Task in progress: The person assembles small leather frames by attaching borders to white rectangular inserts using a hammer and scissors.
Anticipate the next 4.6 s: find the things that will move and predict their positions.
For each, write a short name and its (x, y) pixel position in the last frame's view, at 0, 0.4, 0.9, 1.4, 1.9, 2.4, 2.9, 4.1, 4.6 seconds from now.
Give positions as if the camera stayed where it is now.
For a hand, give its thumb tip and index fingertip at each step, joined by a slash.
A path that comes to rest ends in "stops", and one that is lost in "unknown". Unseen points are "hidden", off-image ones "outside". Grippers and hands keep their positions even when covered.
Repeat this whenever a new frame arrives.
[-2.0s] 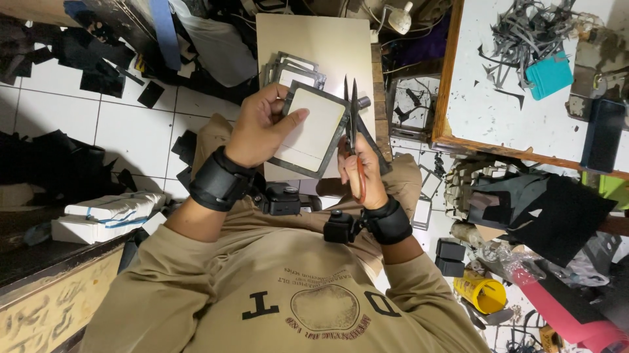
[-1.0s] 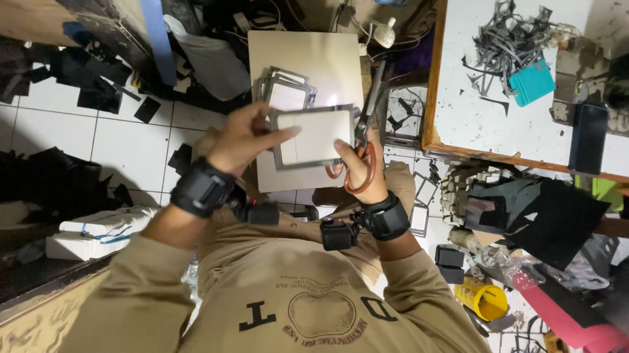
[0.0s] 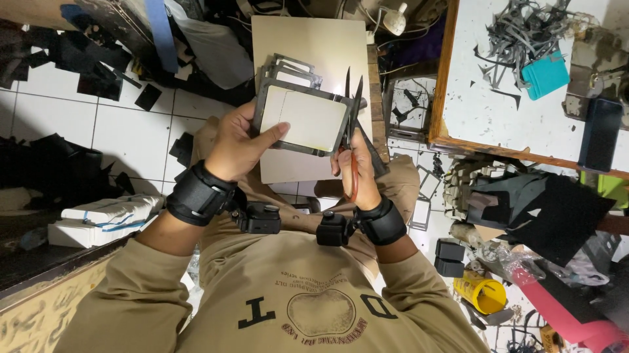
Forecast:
orange-handled scissors: (348, 138) (354, 143) (353, 151) (352, 137) (344, 136) (348, 141) (348, 151) (340, 159) (340, 159)
white insert with dark leather border: (304, 119) (298, 111) (287, 96) (314, 124) (307, 126) (304, 122) (287, 110) (270, 101) (270, 106)
left hand: (284, 126)/(286, 111) (281, 120)/(285, 104) (276, 92)/(277, 76) (309, 135)/(296, 109) (298, 135)/(296, 109) (293, 131)/(290, 103) (277, 111)/(277, 80) (265, 98)/(268, 76) (261, 100)/(265, 79)
right hand: (342, 148)/(335, 124) (353, 152)/(341, 148) (354, 167)/(341, 159) (334, 141)/(336, 131) (341, 146)/(335, 126) (344, 148)/(336, 129) (348, 161)/(336, 155) (347, 173)/(328, 168) (344, 171)/(327, 168)

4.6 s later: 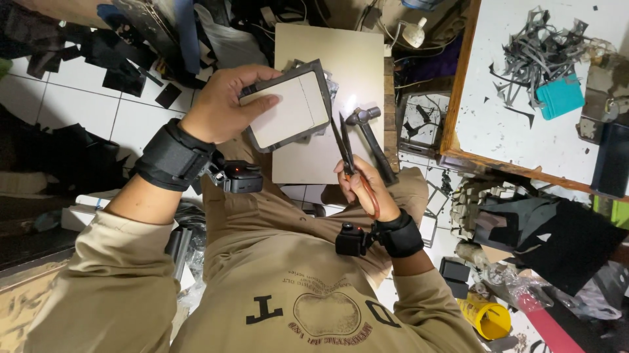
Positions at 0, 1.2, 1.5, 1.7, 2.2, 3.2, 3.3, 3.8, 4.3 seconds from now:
orange-handled scissors: (349, 164) (347, 162) (348, 154) (349, 157) (360, 169) (373, 157) (369, 158) (363, 160) (366, 153)
white insert with dark leather border: (286, 106) (299, 141) (299, 148) (298, 150) (296, 151) (361, 62) stops
thin dark leather offcut: hidden hidden hidden hidden hidden hidden hidden (332, 136) (327, 155)
left hand: (277, 100)/(282, 81) (293, 130)/(304, 115) (296, 139)/(309, 125) (297, 140)/(310, 125) (301, 143)/(309, 130) (345, 101)/(340, 70) (350, 141)/(358, 113) (338, 145)/(337, 140) (309, 112)/(312, 81)
right hand: (353, 175)/(336, 172) (348, 175)/(329, 165) (345, 168)/(332, 137) (345, 167)/(334, 144) (354, 180)/(355, 177) (382, 162)/(358, 166) (382, 163)/(355, 167) (383, 160)/(345, 161) (381, 151)/(349, 153)

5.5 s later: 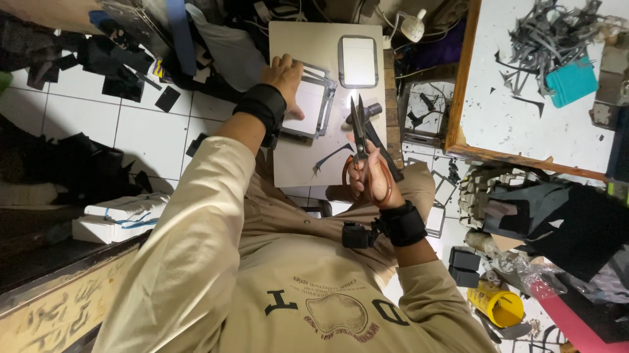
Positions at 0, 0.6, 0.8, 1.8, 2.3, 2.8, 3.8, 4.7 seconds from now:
orange-handled scissors: (362, 149) (366, 142) (348, 129) (369, 121) (365, 122) (365, 126) (350, 138) (352, 135)
white insert with dark leather border: (306, 105) (302, 76) (309, 70) (294, 74) (290, 75) (291, 78) (302, 108) (300, 118)
left hand: (299, 119)/(295, 70) (298, 65)/(288, 47) (305, 54)/(293, 40) (298, 52)/(289, 47) (296, 51)/(290, 47) (296, 54)/(291, 51) (307, 89)/(304, 77) (317, 95)/(313, 90)
right hand: (379, 146)/(349, 136) (341, 151)/(354, 127) (313, 147)/(351, 115) (347, 123)/(359, 114) (346, 124)/(356, 114) (350, 129)/(372, 103) (354, 139)/(337, 140) (354, 141)/(345, 113)

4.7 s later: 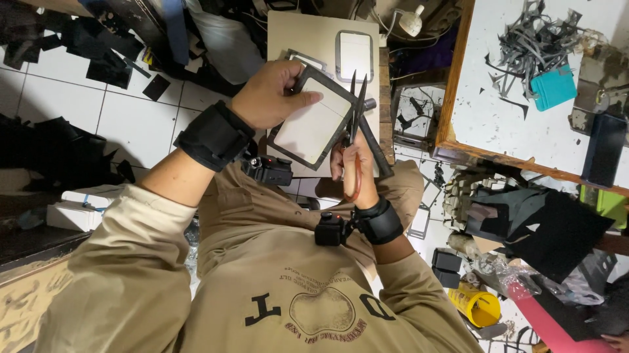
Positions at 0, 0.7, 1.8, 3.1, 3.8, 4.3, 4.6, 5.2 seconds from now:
orange-handled scissors: (352, 139) (349, 151) (344, 151) (343, 151) (345, 149) (351, 155) (351, 159) (359, 145)
white insert with dark leather border: (313, 118) (304, 111) (306, 97) (303, 115) (305, 139) (301, 132) (301, 117) (325, 136)
left hand: (320, 97)/(315, 93) (318, 98)/(302, 82) (301, 93)/(287, 67) (299, 112)/(291, 84) (302, 135)/(299, 105) (301, 127)/(302, 92) (301, 112)/(300, 75) (327, 127)/(316, 110)
right hand: (354, 145)/(346, 117) (351, 156)/(335, 161) (349, 152)/(334, 157) (341, 157)/(331, 159) (344, 155)/(334, 139) (350, 159)/(338, 159) (353, 166)/(340, 165) (334, 152)/(338, 134)

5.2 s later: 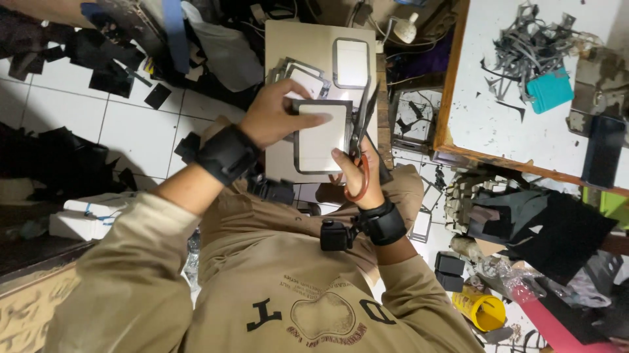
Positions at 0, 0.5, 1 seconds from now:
left hand: (325, 127)/(313, 111) (311, 120)/(310, 110) (310, 120)/(306, 113)
right hand: (333, 152)/(336, 134) (346, 150)/(347, 125) (345, 152)/(338, 132)

